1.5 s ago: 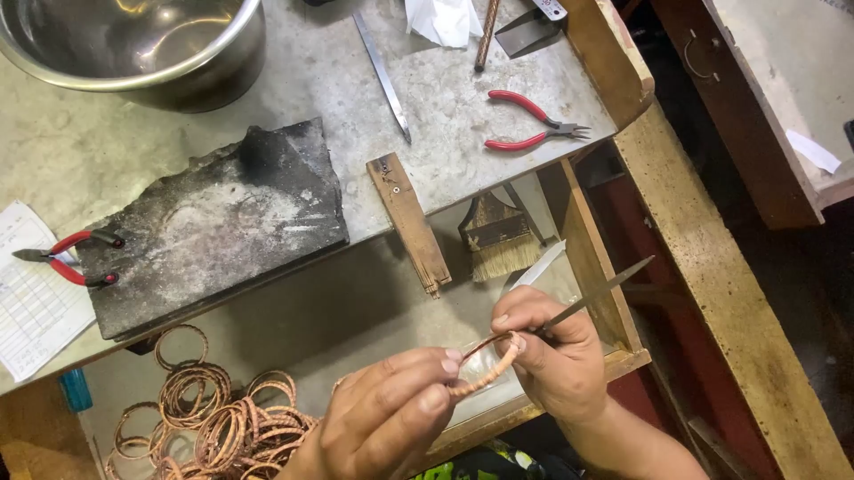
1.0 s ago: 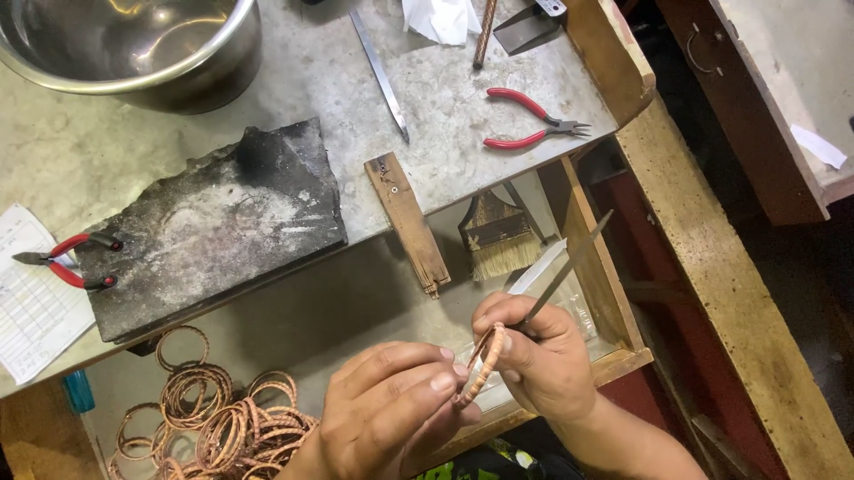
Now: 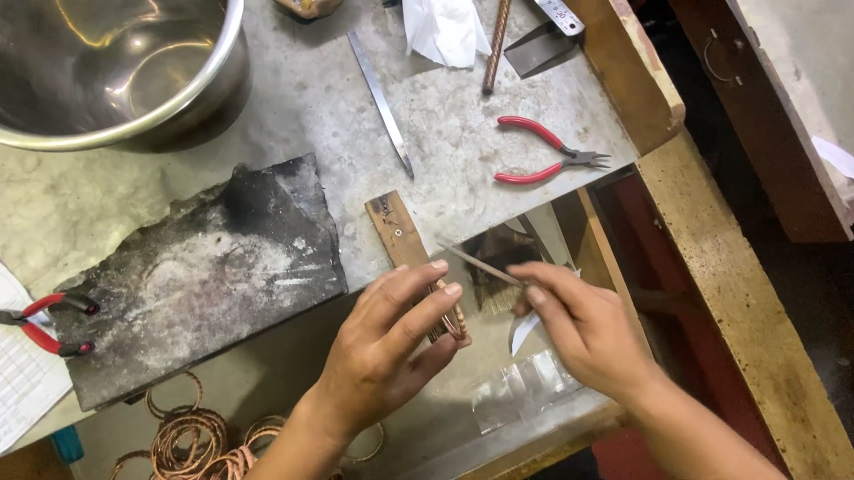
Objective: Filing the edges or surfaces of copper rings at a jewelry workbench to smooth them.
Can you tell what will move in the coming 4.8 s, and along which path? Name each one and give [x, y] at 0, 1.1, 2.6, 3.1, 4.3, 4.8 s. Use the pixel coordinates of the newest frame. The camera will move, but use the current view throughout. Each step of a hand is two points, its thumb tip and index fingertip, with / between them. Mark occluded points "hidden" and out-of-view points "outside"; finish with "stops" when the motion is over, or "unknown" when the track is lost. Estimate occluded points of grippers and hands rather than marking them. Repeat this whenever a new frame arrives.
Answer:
dark slim hand file: [487, 268] [482, 312] [466, 309] [468, 316] [482, 308] [479, 310]
left hand: [458, 332]/[452, 293] [451, 334]/[448, 309] [459, 332]/[460, 321] [459, 329]/[453, 313] [448, 319]/[448, 301] [452, 323]/[442, 291]
right hand: [534, 295]/[512, 271] [522, 313]/[505, 308] [485, 311]/[471, 307] [503, 319]/[479, 312] [522, 314]/[500, 301] [468, 293]/[457, 295]

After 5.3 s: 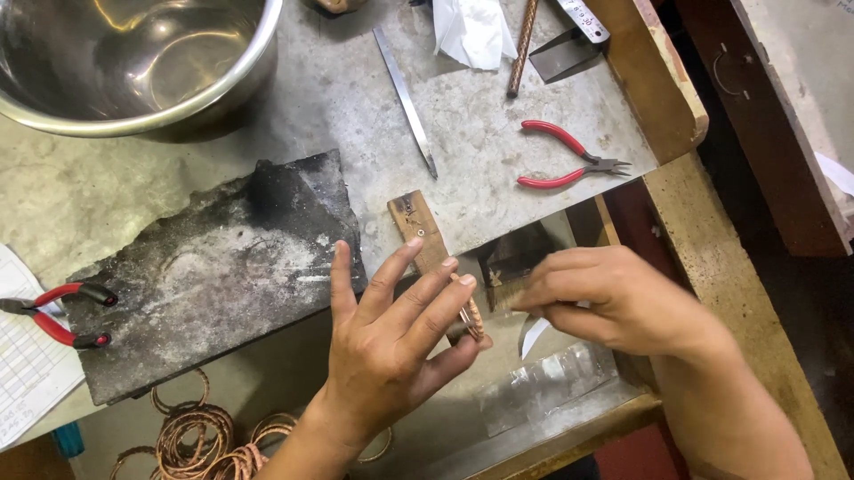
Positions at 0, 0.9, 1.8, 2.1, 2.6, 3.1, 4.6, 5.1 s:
dark slim hand file: [496, 315] [468, 302] [496, 311] [472, 300] [493, 311] [467, 303] [485, 305] [458, 291]
left hand: [489, 331]/[468, 290] [493, 327]/[471, 275] [495, 330]/[464, 273] [496, 329]/[464, 268] [498, 335]/[462, 274] [499, 335]/[463, 273] [497, 334]/[458, 268] [497, 332]/[458, 264]
right hand: [537, 312]/[517, 305] [493, 297]/[487, 296] [543, 304]/[522, 296] [513, 297]/[495, 291] [538, 306]/[514, 299] [489, 294]/[480, 295] [526, 303]/[505, 292] [480, 290]/[471, 285]

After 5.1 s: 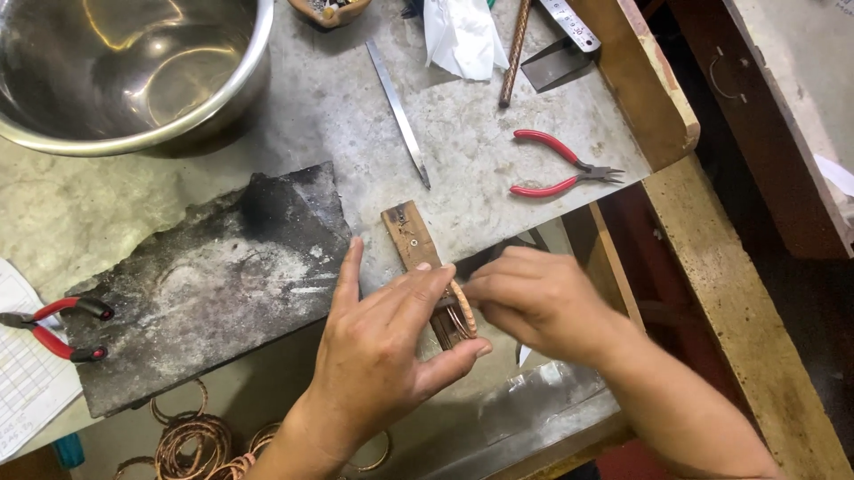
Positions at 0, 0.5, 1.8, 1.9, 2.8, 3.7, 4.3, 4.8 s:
twisted copper ring: [459, 309] [460, 309] [461, 312] [465, 316] [462, 330] [448, 316] [457, 328] [459, 329]
dark slim hand file: [451, 301] [470, 313] [468, 314] [475, 316] [476, 305] [471, 302] [494, 325] [507, 331]
left hand: [489, 343]/[449, 275] [489, 344]/[449, 274] [490, 345]/[451, 276] [490, 348]/[454, 279] [481, 355]/[461, 300] [472, 355]/[441, 277] [474, 367]/[456, 294] [460, 345]/[464, 329]
right hand: [473, 299]/[464, 295] [507, 306]/[487, 299] [503, 307]/[486, 301] [512, 312]/[493, 304] [500, 314]/[490, 299] [508, 304]/[491, 292] [523, 330]/[506, 317] [534, 338]/[516, 326]

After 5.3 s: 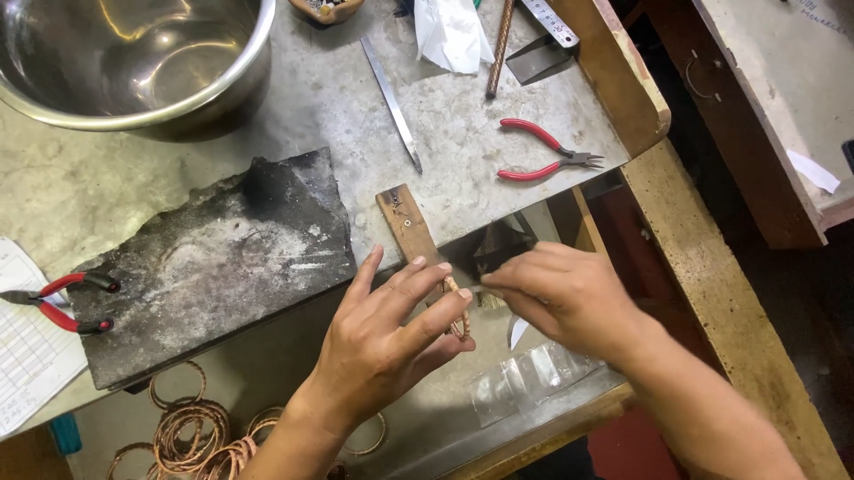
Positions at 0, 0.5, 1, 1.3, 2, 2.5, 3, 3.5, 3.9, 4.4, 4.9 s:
twisted copper ring: [455, 307] [454, 307] [464, 324] [495, 371] [505, 424] [518, 457] [500, 473] [485, 474] [478, 470] [485, 440] [475, 366]
dark slim hand file: [476, 288] [491, 303] [557, 310] [553, 339] [599, 398] [602, 396] [576, 416] [558, 431] [545, 431] [527, 363] [518, 312]
left hand: [472, 339]/[462, 300] [469, 333]/[461, 302] [469, 344]/[470, 319] [488, 408]/[513, 391] [467, 448]/[466, 422] outside outside outside outside outside/[452, 432] [479, 386]/[483, 355]
right hand: [497, 292]/[485, 281] [518, 312]/[503, 298] [599, 318]/[582, 310] [508, 406]/[507, 387] [532, 418]/[529, 399] [534, 424]/[508, 402] [514, 438]/[494, 435] [508, 455]/[489, 451] [499, 452]/[484, 456] [504, 429]/[487, 445] [529, 355]/[485, 337]

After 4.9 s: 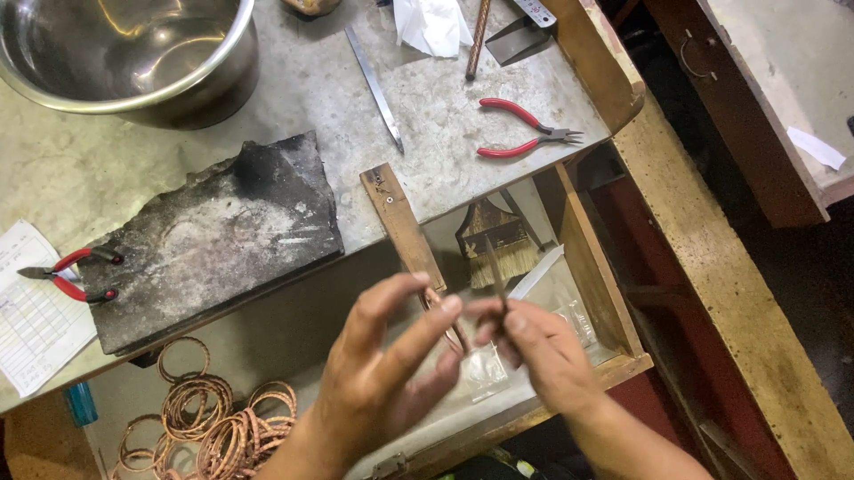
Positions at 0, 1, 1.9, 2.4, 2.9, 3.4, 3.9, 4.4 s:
twisted copper ring: [446, 321] [417, 267] stops
dark slim hand file: [498, 280] [457, 271] [445, 262] [453, 272] [440, 262] [458, 269] [442, 259] [461, 267]
left hand: [453, 343]/[449, 307] [446, 304]/[430, 274] [449, 293]/[431, 254] [445, 297]/[424, 265] [447, 295]/[427, 268] [449, 291]/[429, 263] [448, 292]/[428, 256] [448, 289]/[428, 249]
right hand: [508, 319]/[468, 306] [490, 274]/[480, 263] [462, 269]/[449, 261] [484, 270]/[468, 263] [457, 266]/[448, 264] [481, 266]/[473, 261] [452, 265]/[445, 260] [486, 262]/[477, 260]

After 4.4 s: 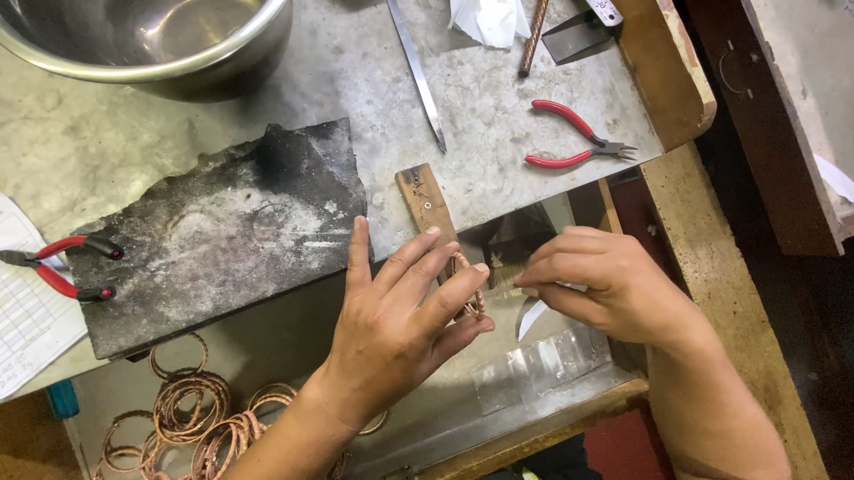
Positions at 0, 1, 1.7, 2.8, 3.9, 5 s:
twisted copper ring: [467, 287] [471, 290] [472, 288] [473, 290] [487, 471] outside
dark slim hand file: [502, 289] [492, 293] [487, 283] [485, 259] [577, 420] [545, 460]
left hand: [494, 319]/[480, 275] [499, 323]/[476, 267] [500, 319]/[475, 259] [497, 320]/[480, 260] outside outside
right hand: [530, 287]/[520, 283] [527, 290]/[515, 283] [510, 282]/[502, 277] [497, 258]/[493, 249] [509, 444]/[491, 417] outside/[456, 471]

